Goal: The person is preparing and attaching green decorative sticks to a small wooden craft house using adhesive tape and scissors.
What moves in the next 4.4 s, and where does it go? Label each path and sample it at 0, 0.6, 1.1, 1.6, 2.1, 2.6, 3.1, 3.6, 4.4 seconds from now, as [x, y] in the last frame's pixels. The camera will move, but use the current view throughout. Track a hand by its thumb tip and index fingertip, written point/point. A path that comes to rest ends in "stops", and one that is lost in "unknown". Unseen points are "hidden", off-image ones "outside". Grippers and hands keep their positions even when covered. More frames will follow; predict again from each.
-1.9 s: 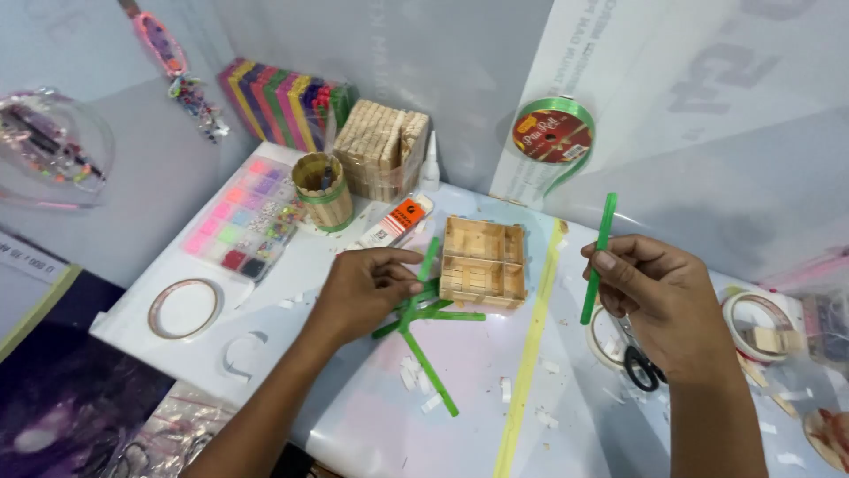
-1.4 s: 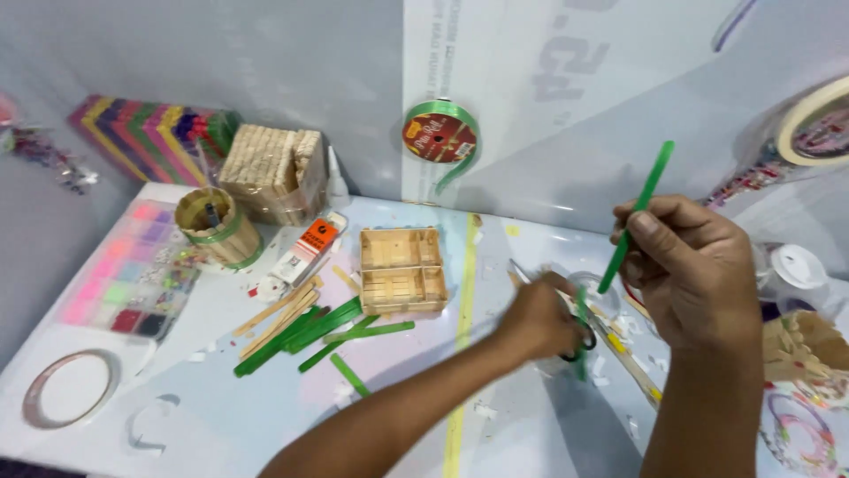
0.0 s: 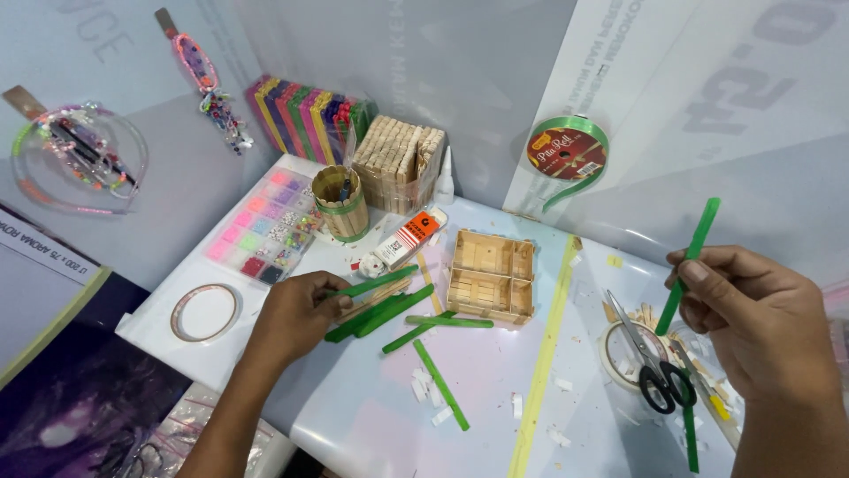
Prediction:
green craft stick: [687, 267] [639, 274] [541, 297] [554, 293] [556, 292] [555, 289] [511, 308] stops
green craft stick: [371, 283] [392, 267] [511, 273] [400, 286] stops
green craft stick: hidden hidden hidden hidden hidden [395, 306] [479, 302] [500, 312] [498, 311]
green craft stick: hidden hidden hidden hidden hidden [397, 308] [480, 302] [501, 312] [492, 309]
left hand: [345, 301]/[351, 297] [371, 287]/[383, 295] [498, 321]/[504, 306] [391, 314]/[396, 298] [412, 301]/[412, 295] [403, 291]/[405, 284] [487, 284]/[485, 276] [504, 290]/[499, 286] [492, 282]/[492, 285]
right hand: [691, 269]/[686, 263] [639, 277]/[631, 268] [538, 301]/[536, 296] [554, 297]/[549, 292] [555, 295]/[551, 291] [554, 291]/[549, 289] [508, 312]/[504, 303] [508, 313]/[504, 310] [514, 296]/[507, 306]

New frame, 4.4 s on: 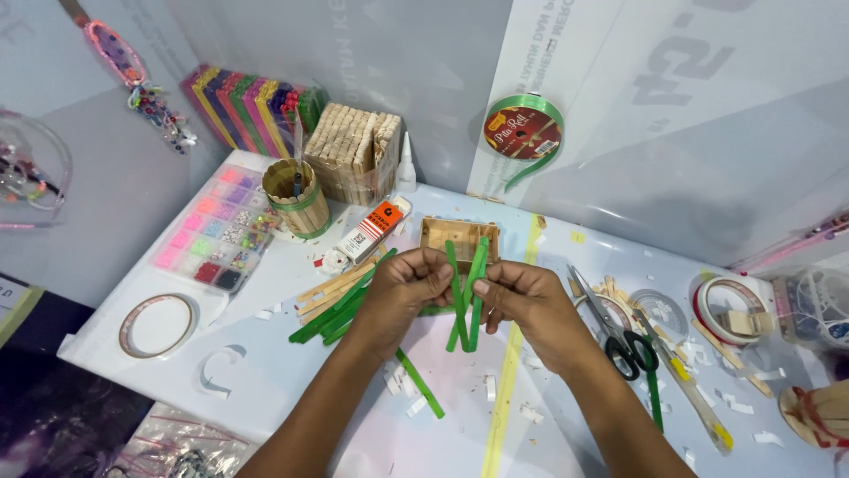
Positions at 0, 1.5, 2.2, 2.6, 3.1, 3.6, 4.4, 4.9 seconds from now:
green craft stick: [478, 295] [439, 335] [495, 290] [497, 288] [497, 288] [495, 289] [465, 302] [465, 302]
green craft stick: [464, 297] [410, 351] [375, 361] [375, 361] [375, 361] [375, 361] hidden hidden
green craft stick: [458, 296] [418, 349] [386, 360] [386, 360] [386, 360] [386, 360] hidden hidden
green craft stick: hidden hidden [331, 317] [333, 315] [342, 313] [340, 311] [453, 288] [457, 298]
left hand: [454, 269]/[455, 273] [422, 330]/[418, 331] [326, 324]/[320, 309] [316, 337]/[322, 327] [322, 340]/[320, 328] [311, 336]/[314, 335] [450, 333]/[450, 341] [452, 339]/[452, 344]
right hand: [477, 282]/[471, 292] [433, 333]/[442, 344] [492, 287]/[495, 301] [493, 285]/[493, 295] [493, 285]/[495, 296] [492, 285]/[490, 294] [460, 299]/[465, 307] [460, 300]/[464, 307]

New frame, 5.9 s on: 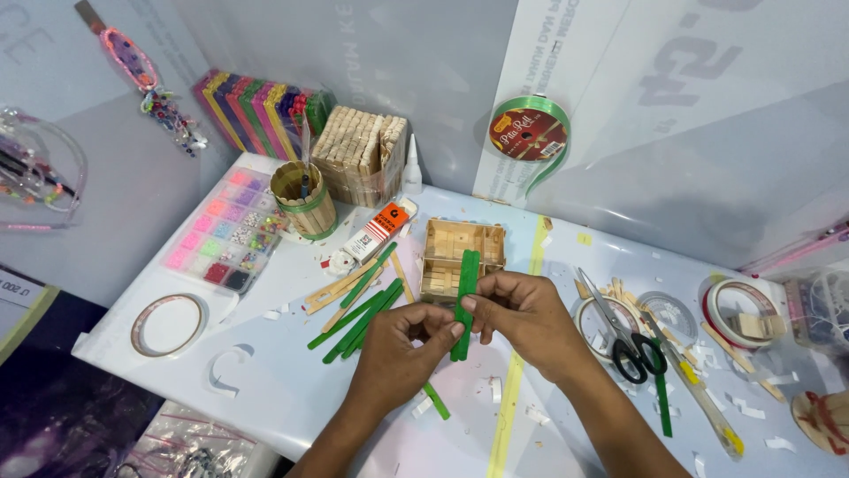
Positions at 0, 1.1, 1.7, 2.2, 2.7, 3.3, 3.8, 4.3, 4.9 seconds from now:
green craft stick: [470, 305] [467, 307] [466, 308] [472, 303] [467, 307] [458, 321] [453, 327] [449, 333] [456, 315]
green craft stick: [462, 304] [460, 306] [457, 307] [454, 300] [466, 312] [461, 324] [449, 368] [456, 365] [456, 365]
green craft stick: hidden hidden hidden hidden hidden hidden [365, 308] [361, 311] [388, 288]
green craft stick: hidden hidden hidden hidden hidden hidden [362, 307] [358, 310] [387, 288]
left hand: [460, 326]/[460, 332] [460, 328]/[457, 341] [459, 329]/[456, 339] [459, 322]/[460, 316] [466, 330]/[470, 343] [348, 324]/[350, 310] [368, 326]/[363, 316] [360, 325]/[359, 323] [384, 303]/[394, 301]
right hand: [464, 302]/[468, 309] [463, 303]/[468, 312] [461, 304]/[464, 310] [467, 303]/[465, 300] [465, 304]/[465, 299] [457, 317]/[459, 318] [444, 358]/[438, 354] [449, 329]/[451, 331] [453, 311]/[459, 302]

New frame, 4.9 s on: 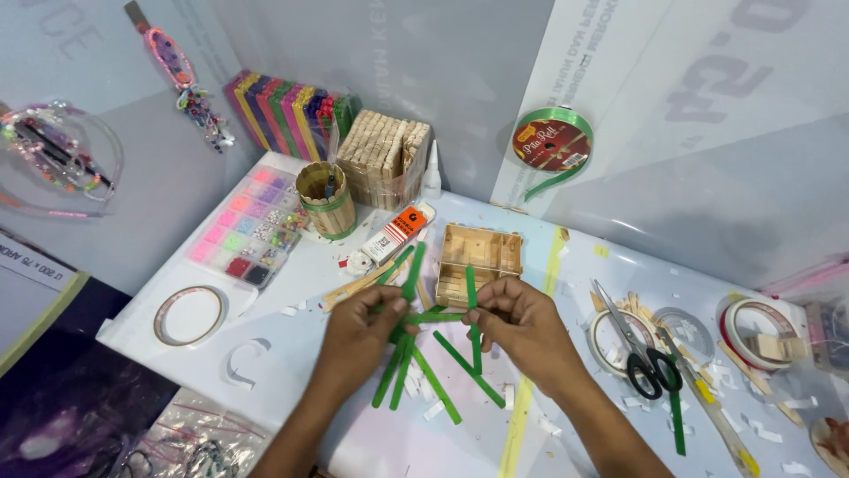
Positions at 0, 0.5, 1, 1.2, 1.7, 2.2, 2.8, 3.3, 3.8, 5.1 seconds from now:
green craft stick: [474, 320] [497, 308] [493, 308] [493, 312] [495, 318] [500, 317] [500, 319] [499, 319] [499, 318] [488, 311]
green craft stick: [407, 289] [476, 305] [482, 304] [479, 313] [481, 323] [487, 313] stops
green craft stick: [406, 289] [474, 305] [479, 305] [476, 313] [478, 323] [471, 308] stops
left hand: [403, 305]/[412, 303] [467, 318]/[471, 307] [482, 328]/[483, 308] [477, 331]/[478, 312] [474, 335]/[486, 326] [474, 323]/[471, 307] stops
right hand: [471, 316]/[478, 307] [480, 300]/[485, 301] [490, 298]/[481, 300] [489, 298]/[478, 305] [493, 302]/[481, 305] [491, 295]/[487, 295] [489, 297]/[484, 293] [488, 298]/[483, 292] [488, 298]/[483, 293] [486, 309]/[488, 301]

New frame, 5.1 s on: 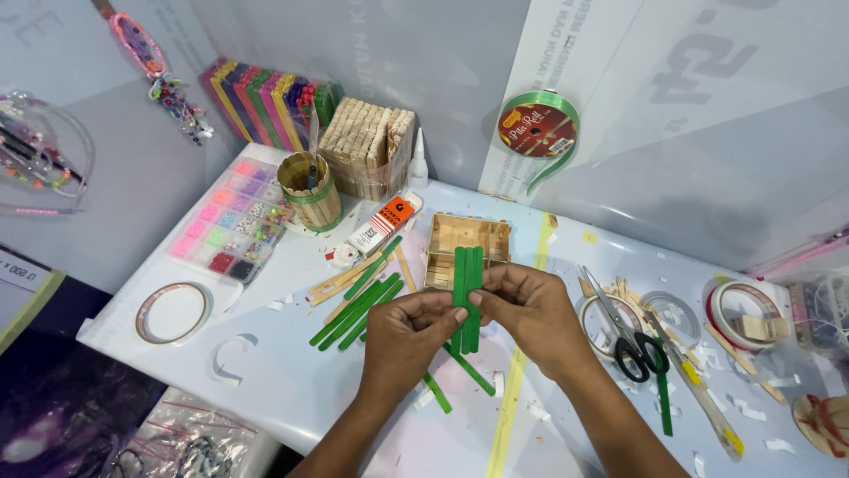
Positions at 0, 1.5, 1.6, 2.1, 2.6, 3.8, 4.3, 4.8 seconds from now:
green craft stick: [475, 300] [491, 305] [494, 306] [504, 310] [504, 309] [504, 309] [507, 307] [508, 327]
green craft stick: [467, 300] [483, 304] [486, 305] [496, 309] [496, 307] [496, 307] [499, 305] [500, 325]
green craft stick: [458, 300] [476, 304] [477, 305] [486, 308] [487, 306] [487, 306] [490, 304] [491, 324]
left hand: [464, 313]/[456, 297] [478, 322]/[478, 281] [480, 323]/[480, 284] [487, 322]/[491, 287] [485, 325]/[492, 286] [483, 328]/[494, 287] [489, 337]/[501, 290] [500, 367]/[497, 311]
right hand: [472, 298]/[475, 290] [489, 315]/[486, 309] [491, 316]/[487, 308] [499, 321]/[497, 313] [499, 320]/[496, 314] [488, 322]/[485, 319] [487, 324]/[483, 319] [490, 337]/[487, 329]

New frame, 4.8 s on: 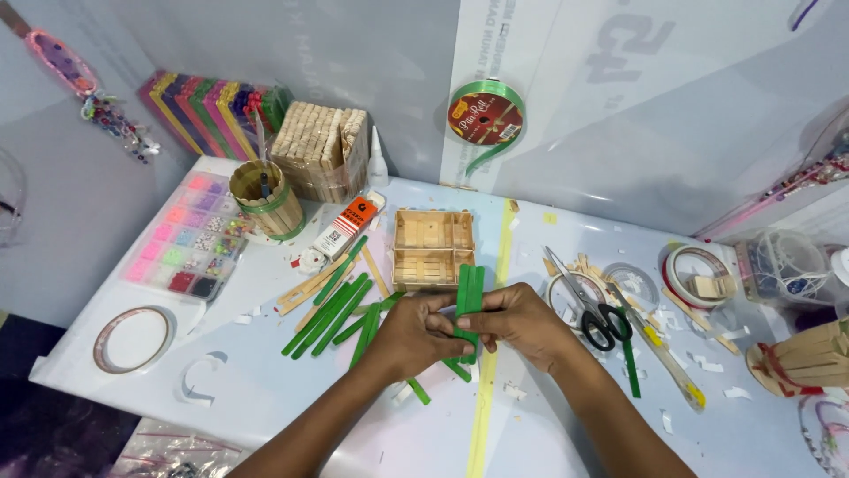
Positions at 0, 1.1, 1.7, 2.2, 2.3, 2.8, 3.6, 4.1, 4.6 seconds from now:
green craft stick: [476, 315] [474, 322] [474, 319] [476, 313] [472, 312] [477, 296] [486, 288] stops
green craft stick: [468, 313] [466, 323] [466, 319] [468, 313] [465, 312] [470, 293] [479, 287] stops
green craft stick: [460, 313] [458, 323] [458, 318] [449, 316] [444, 313] [326, 283] [337, 294] [337, 294] hidden
light green craft stick: [403, 369] [403, 369] [403, 369] [403, 369] [403, 369] [403, 369] [403, 369] [402, 371] [403, 390]
left hand: [471, 354]/[465, 300] [468, 289]/[466, 286] [469, 295]/[467, 295] [459, 294]/[459, 292] [457, 288]/[457, 287] [335, 258]/[320, 243] [405, 332]/[407, 330] [386, 368]/[390, 363] [332, 288]/[343, 277]
right hand: [459, 326]/[457, 318] [457, 337]/[455, 329] [464, 329]/[465, 326] [467, 317]/[468, 316] [465, 314]/[466, 314] [468, 303]/[464, 298] [479, 296]/[477, 288] [477, 295]/[476, 290] [475, 296]/[476, 297]

